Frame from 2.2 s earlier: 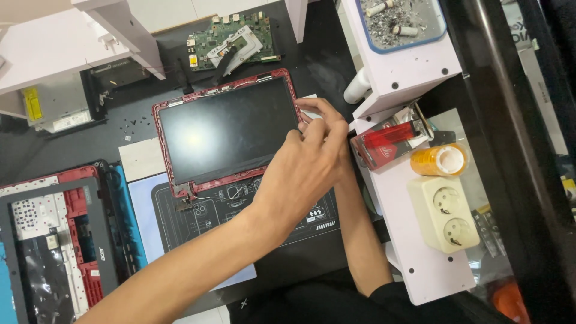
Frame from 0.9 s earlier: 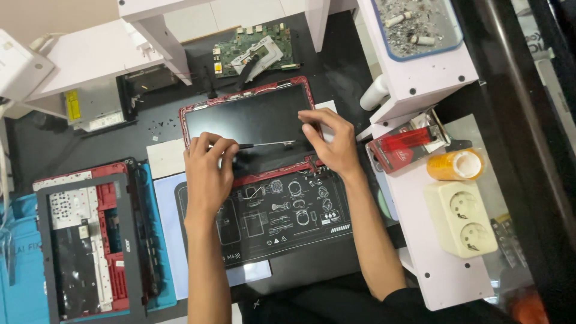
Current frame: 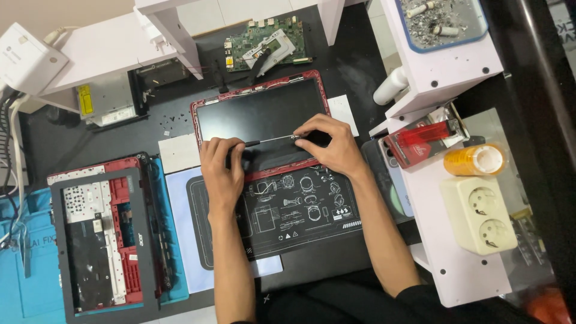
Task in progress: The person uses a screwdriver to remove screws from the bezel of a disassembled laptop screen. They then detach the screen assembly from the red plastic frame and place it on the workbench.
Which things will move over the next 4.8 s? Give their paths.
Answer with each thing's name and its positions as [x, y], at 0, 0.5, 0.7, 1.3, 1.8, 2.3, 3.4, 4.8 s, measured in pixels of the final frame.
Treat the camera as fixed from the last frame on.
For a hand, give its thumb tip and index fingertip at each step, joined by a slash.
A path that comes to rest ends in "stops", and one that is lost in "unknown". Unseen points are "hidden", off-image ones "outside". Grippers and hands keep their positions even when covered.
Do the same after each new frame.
left hand: [241, 144]/[239, 144] [240, 145]/[239, 147] [239, 144]/[239, 148] [241, 143]/[239, 160] stops
right hand: [299, 143]/[299, 133] [299, 144]/[299, 134] [298, 144]/[299, 134] [300, 144]/[298, 131] [301, 138]/[304, 131] [300, 141]/[301, 132] [301, 141]/[304, 134] [314, 127]/[316, 122]

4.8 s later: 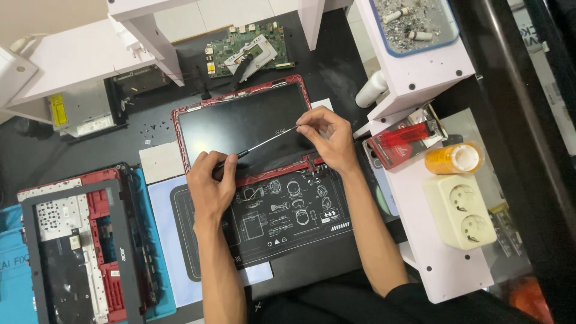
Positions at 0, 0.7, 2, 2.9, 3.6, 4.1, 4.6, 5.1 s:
black-handled screwdriver: [247, 152] [248, 153] [245, 143] [246, 136] [257, 120] [296, 146] hidden hidden
left hand: [233, 154]/[226, 162] [235, 155]/[230, 161] [229, 148]/[224, 152] [234, 143]/[223, 141] [251, 124]/[230, 124] [290, 151]/[280, 147] [286, 151]/[284, 148] [297, 148]/[294, 134]
right hand: [301, 128]/[302, 124] [301, 125]/[301, 121] [304, 121]/[305, 115] [304, 118]/[303, 115] [300, 120]/[298, 119] [320, 104]/[306, 106] stops

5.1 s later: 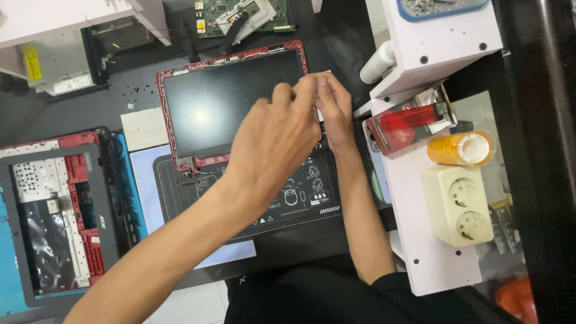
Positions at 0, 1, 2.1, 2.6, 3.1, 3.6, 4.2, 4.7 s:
black-handled screwdriver: hidden hidden hidden hidden [142, 119] [98, 142] [108, 170] [59, 222]
left hand: [290, 127]/[288, 111] [311, 130]/[315, 99] [313, 137]/[313, 122] [298, 122]/[301, 103] [165, 117]/[162, 122] [131, 142]/[132, 144] [149, 171]/[145, 180] [136, 200]/[123, 203]
right hand: [321, 79]/[304, 82] [324, 78]/[306, 83] [319, 82]/[307, 81] [328, 79]/[305, 85] [321, 82]/[305, 87] [309, 90]/[305, 87] stops

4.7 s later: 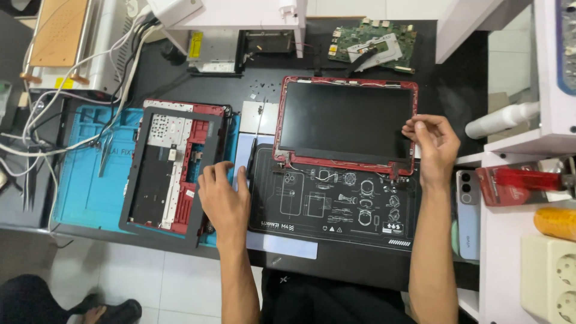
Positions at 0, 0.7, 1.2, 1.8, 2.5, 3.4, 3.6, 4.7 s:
black Acer screen bezel: [171, 175] [171, 175] [175, 177] [168, 178] [171, 157] [349, 110] [351, 112] [353, 120]
left hand: [241, 168]/[230, 167] [200, 196]/[182, 189] [171, 236]/[145, 234] [167, 235]/[136, 235] [153, 225]/[127, 226] [280, 113]/[274, 99] [283, 116]/[279, 102] [286, 124]/[282, 108]
right hand: [418, 123]/[416, 118] [373, 134]/[374, 126] [216, 139]/[215, 127] [207, 128]/[207, 115] [228, 109]/[237, 106] [426, 117]/[425, 120] [427, 119]/[429, 119] [423, 127]/[429, 127]

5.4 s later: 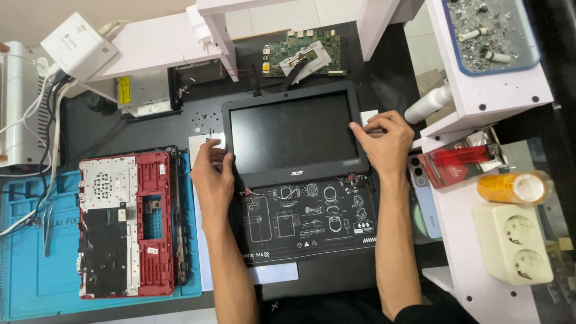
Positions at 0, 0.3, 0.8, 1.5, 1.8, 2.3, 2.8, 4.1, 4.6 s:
left hand: [230, 154]/[220, 142] [231, 153]/[224, 144] [234, 153]/[229, 148] [235, 149]/[225, 142] [231, 128]/[224, 124] [219, 112]/[215, 115] [211, 108]/[218, 106] [219, 106]/[222, 110] [236, 103]/[236, 105]
right hand: [355, 125]/[367, 127] [355, 127]/[367, 127] [357, 127]/[362, 112] [349, 121]/[360, 106] [352, 107]/[358, 101] [354, 98]/[360, 94] [360, 81]/[352, 90] [358, 87]/[352, 96] [360, 87]/[352, 95]

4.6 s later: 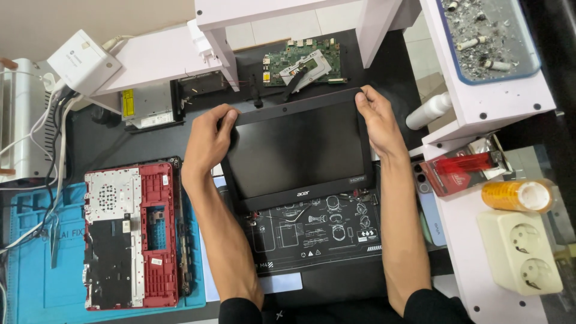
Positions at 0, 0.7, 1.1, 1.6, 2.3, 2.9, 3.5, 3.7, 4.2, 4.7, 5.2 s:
black Acer screen bezel: [295, 151] [296, 150] [295, 149] [290, 150] [285, 153] [284, 151] [281, 151] [280, 153] [277, 153] [272, 154] [263, 142]
laptop screen in red lid: [295, 151] [296, 150] [296, 149] [291, 149] [287, 152] [286, 151] [283, 151] [282, 153] [279, 152] [274, 154] [265, 143]
left hand: [234, 112]/[234, 113] [249, 109]/[245, 114] [266, 105]/[261, 113] [277, 101]/[273, 109] [288, 102]/[282, 110] [300, 98]/[293, 107] [302, 97]/[296, 106] [307, 97]/[301, 104] [313, 101]/[306, 103] [322, 94]/[310, 97] [282, 72]/[271, 78]
right hand: [357, 93]/[350, 101] [357, 93]/[350, 101] [356, 93]/[349, 102] [353, 93]/[347, 102] [349, 94]/[339, 100] [349, 94]/[340, 102] [346, 94]/[336, 101] [343, 95]/[334, 101] [340, 95]/[331, 101] [339, 93]/[330, 98] [326, 110]/[321, 107]

